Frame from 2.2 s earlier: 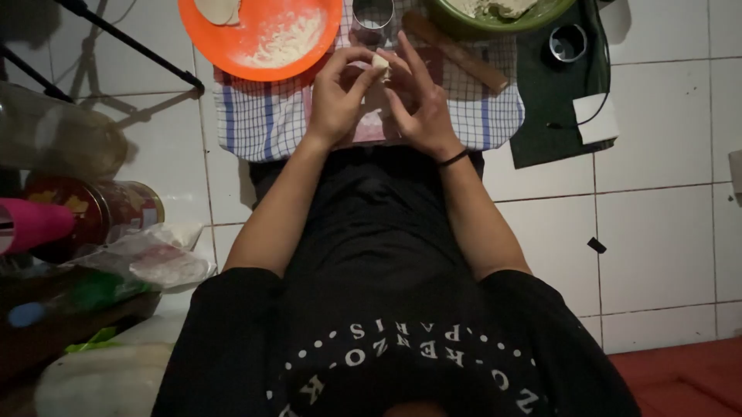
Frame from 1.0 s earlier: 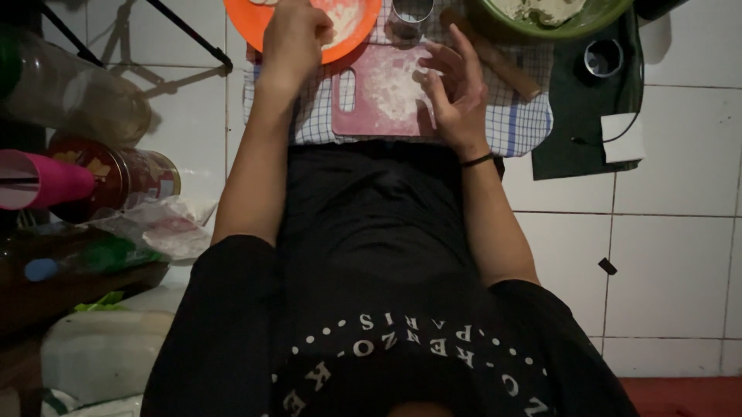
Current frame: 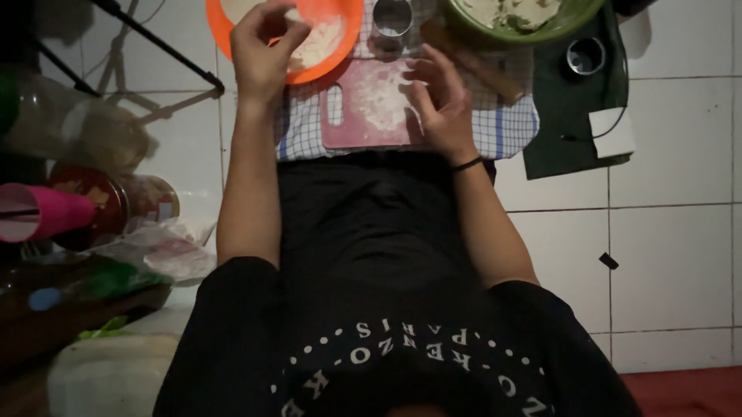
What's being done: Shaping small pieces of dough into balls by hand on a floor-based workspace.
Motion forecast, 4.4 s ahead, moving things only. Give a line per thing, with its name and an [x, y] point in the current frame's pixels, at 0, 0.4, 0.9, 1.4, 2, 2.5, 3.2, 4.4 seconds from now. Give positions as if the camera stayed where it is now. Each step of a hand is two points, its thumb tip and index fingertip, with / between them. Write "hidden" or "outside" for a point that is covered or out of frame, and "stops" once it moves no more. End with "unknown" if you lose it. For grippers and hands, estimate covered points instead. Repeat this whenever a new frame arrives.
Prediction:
small piece of pale dough: [293, 15] [374, 57] [389, 79] [391, 78] [445, 61] outside [396, 56] [392, 65]
left hand: [306, 28]/[297, 8] [376, 69]/[378, 34] [392, 91]/[394, 69] [392, 95]/[394, 64] [446, 76]/[453, 57] [390, 12]/outside [406, 70]/[402, 38] [394, 72]/[390, 53]
right hand: [413, 89]/[422, 47] [397, 102]/[409, 55] [392, 103]/[393, 73] [394, 102]/[394, 74] [437, 75]/[452, 53] [393, 30]/outside [396, 81]/[397, 59] [393, 76]/[394, 53]

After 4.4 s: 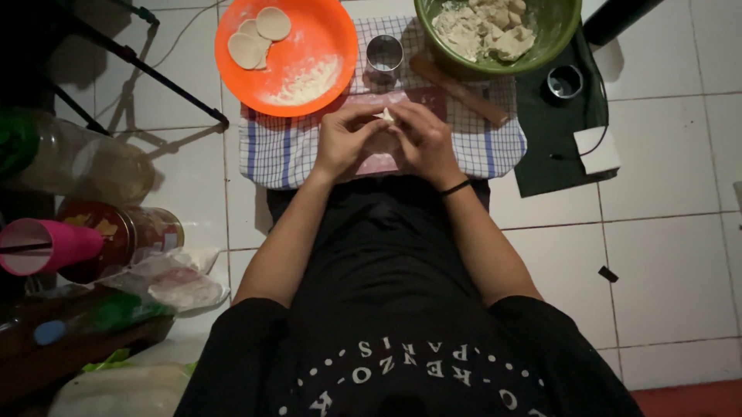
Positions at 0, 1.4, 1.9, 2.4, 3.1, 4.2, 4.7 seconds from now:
right hand: [388, 126]/[386, 106] [391, 124]/[393, 111] [392, 127]/[392, 121] [391, 124]/[394, 109] [386, 124]/[387, 98] [387, 125]/[390, 111] [388, 124]/[391, 109]

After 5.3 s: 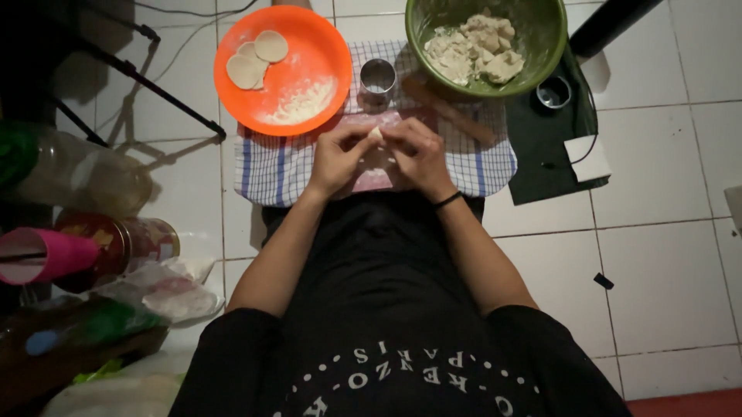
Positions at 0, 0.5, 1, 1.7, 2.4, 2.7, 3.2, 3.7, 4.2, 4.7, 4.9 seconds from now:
right hand: [387, 142]/[380, 134] [385, 139]/[384, 128] [378, 144]/[377, 136] [376, 146]/[377, 128] [378, 152]/[379, 132] [381, 156]/[382, 135] [379, 157]/[378, 136] [449, 141]/[442, 143] [445, 137]/[437, 139] [384, 124]/[389, 121] [380, 137]/[382, 122]

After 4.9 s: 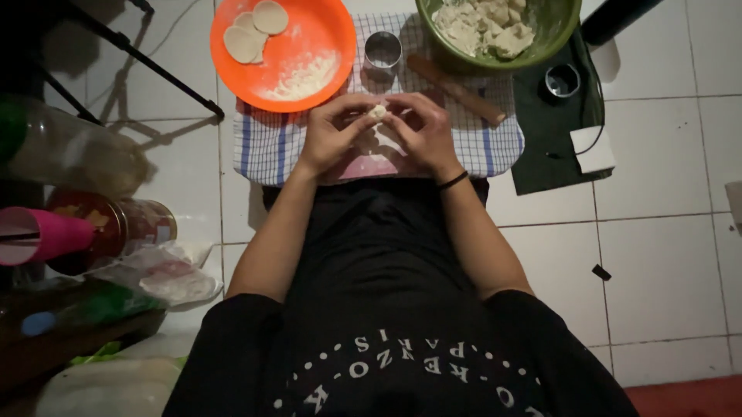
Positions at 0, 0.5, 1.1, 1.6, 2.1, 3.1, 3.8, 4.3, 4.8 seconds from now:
small piece of pale dough: [378, 112] [383, 108] [382, 114] [389, 106] [390, 106] [410, 104] [405, 107] [399, 110] hidden
left hand: [382, 116]/[377, 98] [386, 113]/[380, 94] [385, 118]/[378, 104] [387, 111]/[384, 96] [385, 109]/[381, 96] [369, 99]/[374, 98] stops
right hand: [381, 117]/[384, 101] [384, 115]/[385, 101] [384, 119]/[386, 113] [392, 110]/[390, 95] [398, 109]/[395, 89] [419, 96]/[406, 92] [421, 96]/[397, 94] [408, 103]/[396, 96] [425, 99]/[422, 140]

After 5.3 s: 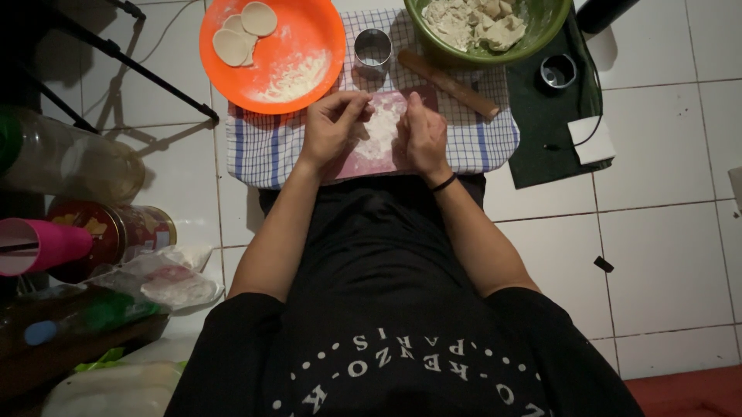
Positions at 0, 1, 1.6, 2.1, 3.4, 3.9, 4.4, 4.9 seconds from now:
small piece of pale dough: hidden [413, 108] hidden hidden hidden hidden [390, 102] [391, 101]
right hand: [420, 92]/[411, 141] [394, 101]/[392, 93] [424, 88]/[423, 133] [405, 100]/[386, 116] [417, 93]/[413, 134] [399, 97]/[385, 90] [396, 99]/[391, 89] [413, 91]/[405, 131]

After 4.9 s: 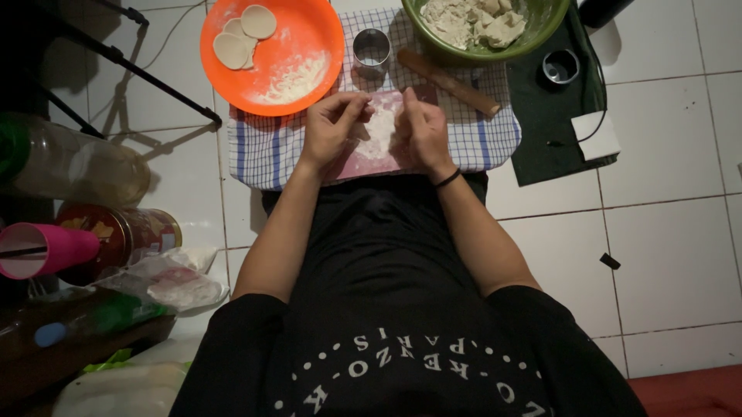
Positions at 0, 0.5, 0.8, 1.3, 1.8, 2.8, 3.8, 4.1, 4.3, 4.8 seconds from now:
right hand: [413, 90]/[407, 130] [414, 89]/[409, 134] [394, 95]/[389, 82] [390, 101]/[391, 90] [418, 86]/[410, 126] [394, 101]/[376, 96] [390, 102]/[381, 98] [396, 100]/[392, 134] [391, 98]/[392, 140] [390, 99]/[388, 87]

